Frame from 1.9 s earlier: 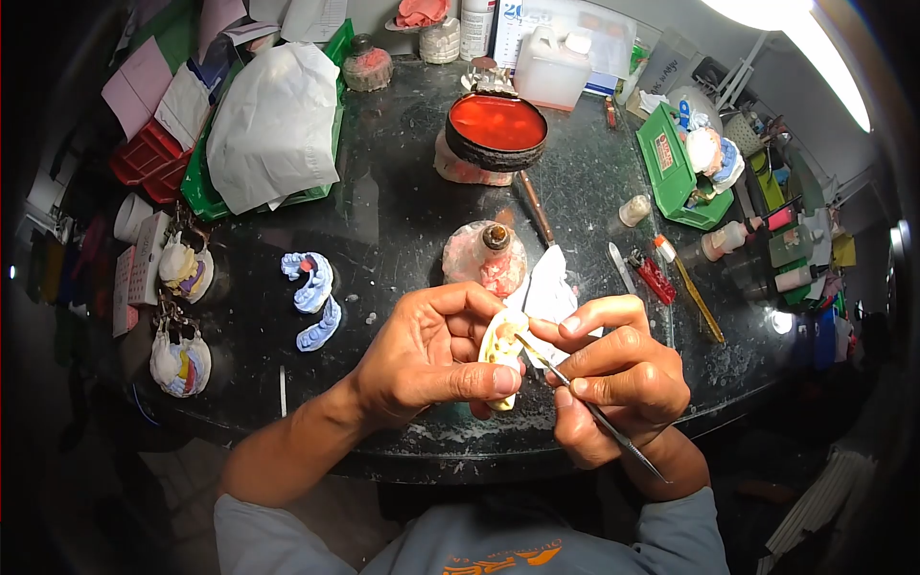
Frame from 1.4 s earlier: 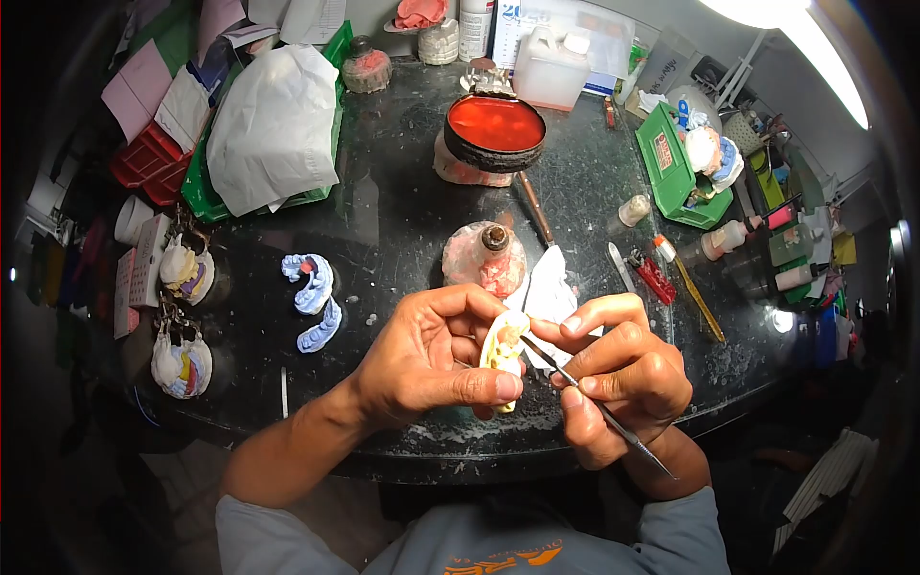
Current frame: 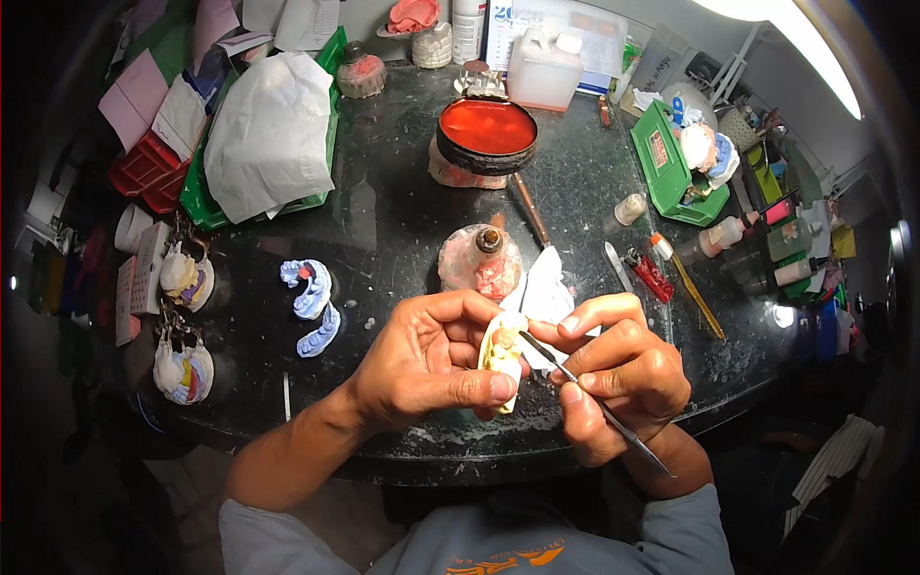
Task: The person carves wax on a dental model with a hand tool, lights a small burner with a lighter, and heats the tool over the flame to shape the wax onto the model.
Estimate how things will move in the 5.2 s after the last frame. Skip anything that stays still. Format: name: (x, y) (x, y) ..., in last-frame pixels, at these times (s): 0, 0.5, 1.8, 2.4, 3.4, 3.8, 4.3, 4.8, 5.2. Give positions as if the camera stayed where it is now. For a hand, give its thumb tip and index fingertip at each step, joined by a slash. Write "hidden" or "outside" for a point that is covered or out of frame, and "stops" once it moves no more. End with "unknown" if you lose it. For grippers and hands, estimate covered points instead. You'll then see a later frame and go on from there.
yellow dental model: (502, 358) (509, 344) (519, 351) (517, 347) (496, 341) stops
metal wax carving tool: (597, 402) (591, 340) (607, 364) (611, 353) (583, 420) (579, 421) (583, 423) (577, 427) (587, 368)
left hand: (500, 394)/(511, 330) (520, 381)/(514, 300) (525, 383)/(525, 316) (522, 370)/(510, 324) (500, 359)/(481, 334) stops
right hand: (563, 378)/(592, 382) (548, 327)/(562, 305) (566, 339)/(581, 326) (565, 336)/(575, 317) (544, 394)/(566, 396) (542, 400)/(560, 397) (547, 400)/(566, 401) (540, 406)/(558, 406) (545, 350)/(562, 337)

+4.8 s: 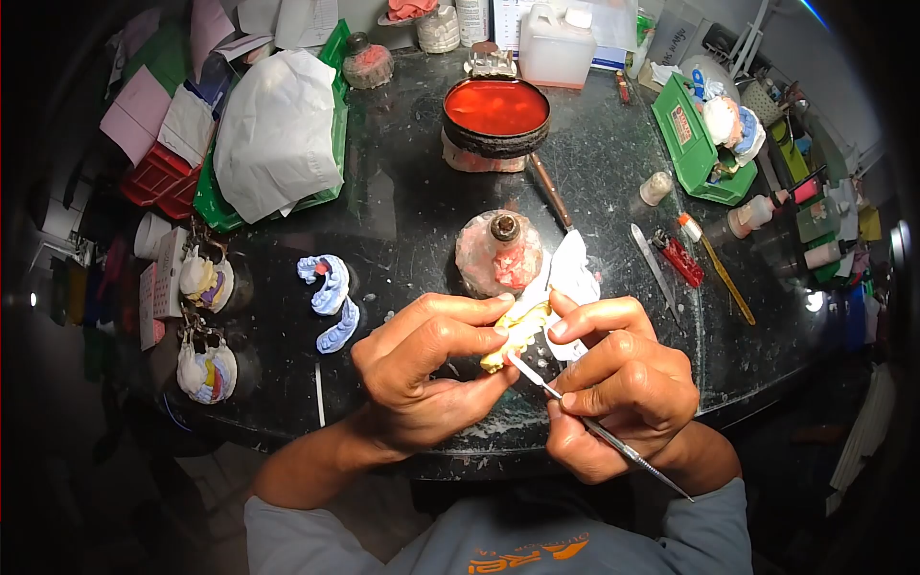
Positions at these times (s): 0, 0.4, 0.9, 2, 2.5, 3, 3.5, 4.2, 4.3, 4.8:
yellow dental model: (515, 335) (520, 340) (525, 336) (507, 329) (508, 330) (533, 401) (537, 402) (532, 398) (533, 397) (511, 352)
metal wax carving tool: (598, 428) (609, 365) (609, 311) (596, 417) (612, 406) (650, 313) (625, 326) (642, 302) (624, 294) (636, 358)
left hand: (515, 355)/(498, 335) (518, 357)/(501, 333) (519, 356)/(503, 333) (507, 343)/(488, 329) (505, 349)/(487, 332) (521, 409)/(513, 390) (523, 411)/(523, 390) (515, 409)/(510, 388) (516, 407)/(511, 386) (514, 362)/(493, 345)
right hand: (560, 405)/(577, 407) (565, 345)/(583, 332) (563, 312)/(578, 274) (568, 396)/(568, 392) (572, 373)/(584, 371) (597, 325)/(613, 328) (576, 342)/(592, 338) (593, 287)/(599, 275) (587, 289)/(587, 265) (586, 332)/(606, 320)

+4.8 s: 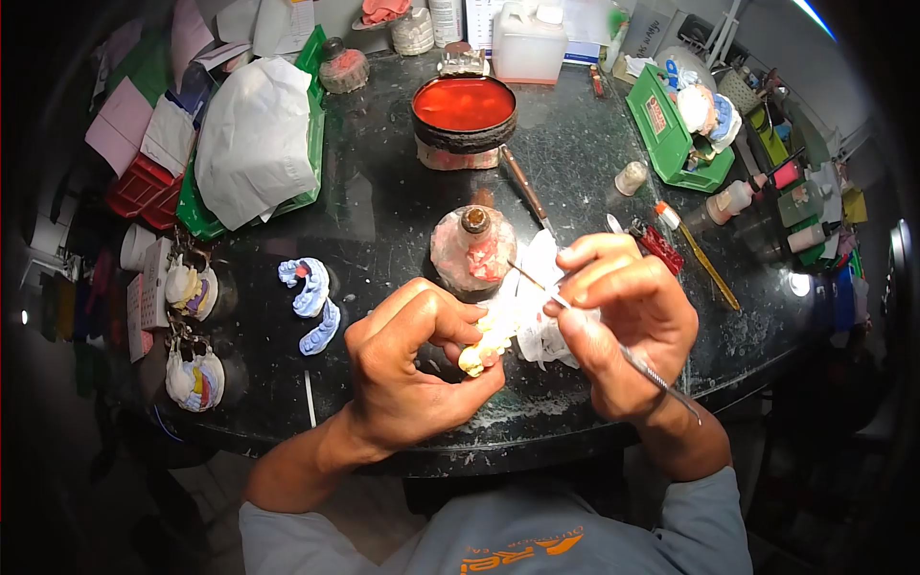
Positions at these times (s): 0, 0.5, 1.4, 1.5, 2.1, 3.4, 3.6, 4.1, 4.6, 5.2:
yellow dental model: (487, 344) (483, 331) (482, 329) (482, 329) (482, 327) (503, 320) stops
metal wax carving tool: (611, 342) (588, 407) (577, 414) (580, 413) (579, 412) (599, 295) (594, 291) (621, 333) (617, 337) (615, 337)
left hand: (491, 353)/(468, 337) (483, 355)/(458, 332) (487, 353)/(457, 335) (485, 354)/(456, 336) (484, 347)/(459, 336) (514, 347)/(485, 288) (511, 350)/(471, 297) (505, 350)/(482, 289) (508, 346)/(490, 282) (505, 346)/(489, 284)
right hand: (558, 319)/(577, 306) (541, 381)/(561, 381) (539, 392)/(553, 393) (539, 389)/(553, 389) (537, 388)/(554, 389) (556, 287)/(570, 269) (547, 284)/(557, 255) (579, 320)/(594, 311) (572, 326)/(591, 326) (569, 324)/(588, 321)

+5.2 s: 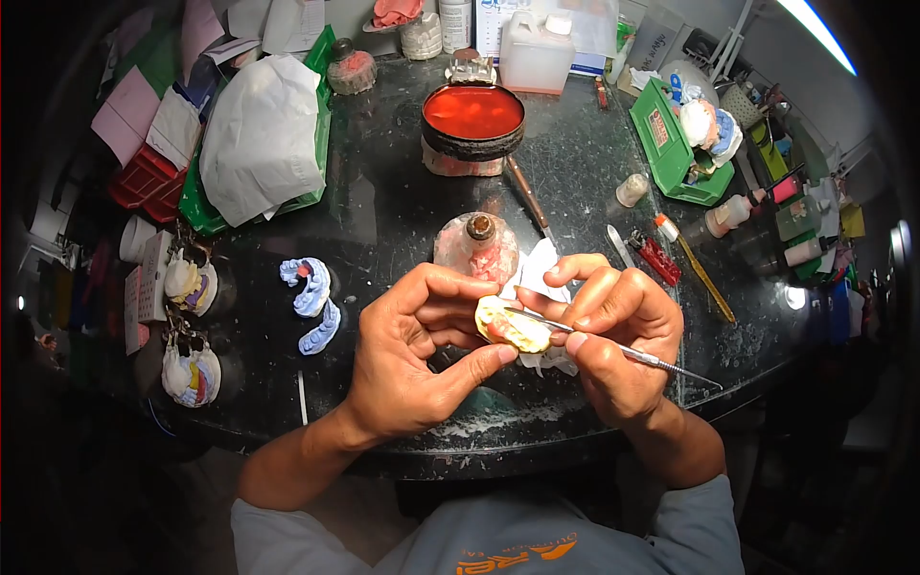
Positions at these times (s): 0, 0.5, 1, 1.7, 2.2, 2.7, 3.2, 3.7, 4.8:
yellow dental model: (512, 326) (514, 333) (513, 335) (510, 329) (493, 322) stops
metal wax carving tool: (614, 345) (593, 306) (577, 290) (615, 320) (600, 379) (593, 388) (589, 397) (588, 396) (582, 405)
left hand: (506, 351)/(492, 290) (505, 351)/(491, 315) (510, 354)/(492, 318) (504, 357)/(481, 307) (487, 349)/(466, 314) stops
right hand: (570, 332)/(589, 329) (558, 306)/(570, 285) (546, 297)/(545, 252) (579, 312)/(581, 297) (553, 356)/(583, 359) (544, 364)/(577, 371) (540, 369)/(572, 378) (539, 370)/(572, 377) (535, 379)/(564, 387)

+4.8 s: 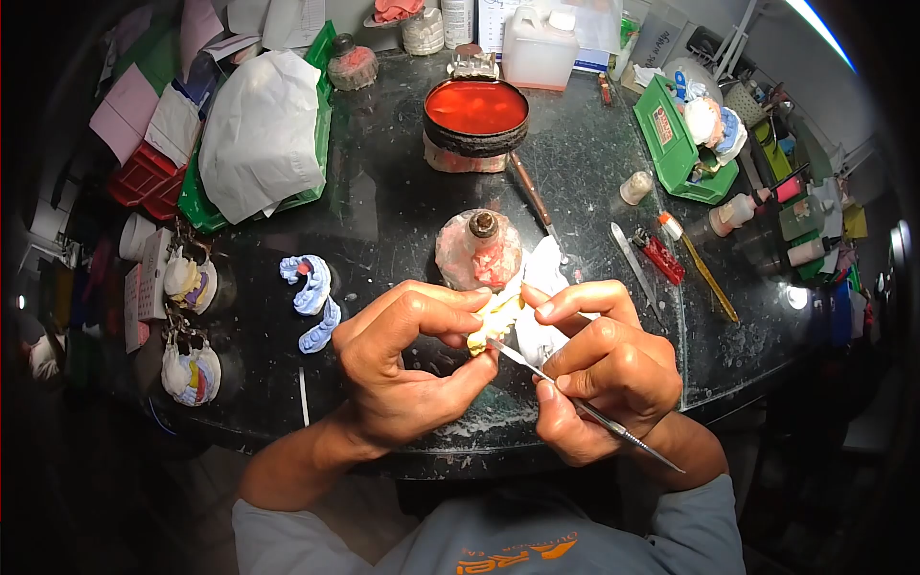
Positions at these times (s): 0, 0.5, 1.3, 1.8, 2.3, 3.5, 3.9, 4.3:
metal wax carving tool: (586, 407) (625, 397) (584, 297) (613, 344) stops
left hand: (484, 348)/(471, 321) (500, 353)/(466, 307) (498, 344)/(469, 292) (498, 342)/(486, 281) stops
right hand: (538, 381)/(568, 389) (568, 362)/(595, 362) (552, 303)/(556, 263) (577, 326)/(595, 323) (573, 327)/(595, 329) (570, 332)/(593, 334) (570, 330)/(594, 331) (576, 331)/(598, 338)

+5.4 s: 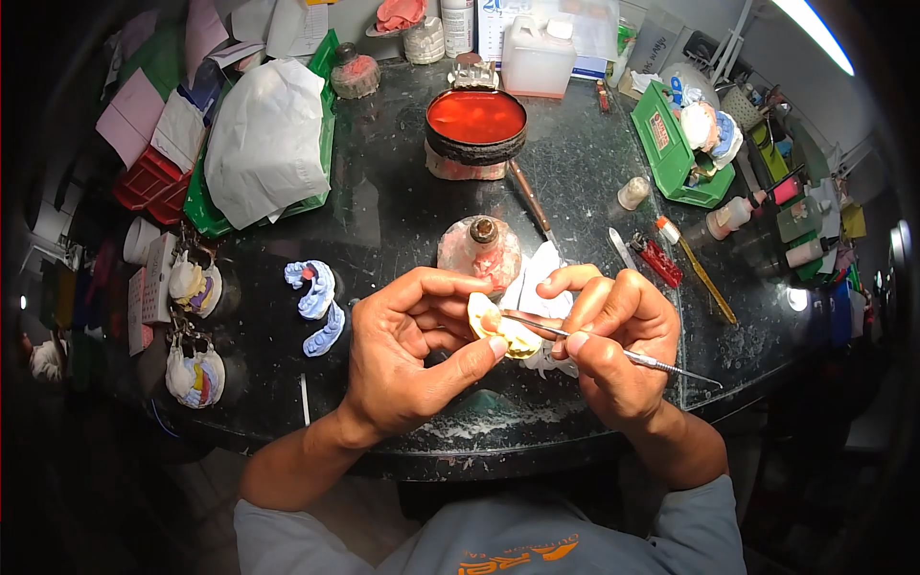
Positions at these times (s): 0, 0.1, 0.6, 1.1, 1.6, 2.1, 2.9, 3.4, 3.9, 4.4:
metal wax carving tool: (611, 348) (611, 348) (614, 359) (613, 368) (612, 369) (620, 345) (611, 354) (601, 369) stops
left hand: (497, 345)/(484, 287) (498, 345)/(485, 287) (497, 348)/(489, 282) (498, 352)/(491, 285) (497, 352)/(492, 286) (490, 347)/(493, 282) (472, 347)/(497, 283) stops
right hand: (577, 336)/(592, 338) (578, 337)/(593, 339) (576, 343)/(602, 348) (568, 352)/(600, 356) (568, 352)/(600, 357) (571, 326)/(594, 321) (574, 343)/(595, 334) (558, 355)/(588, 349) stops

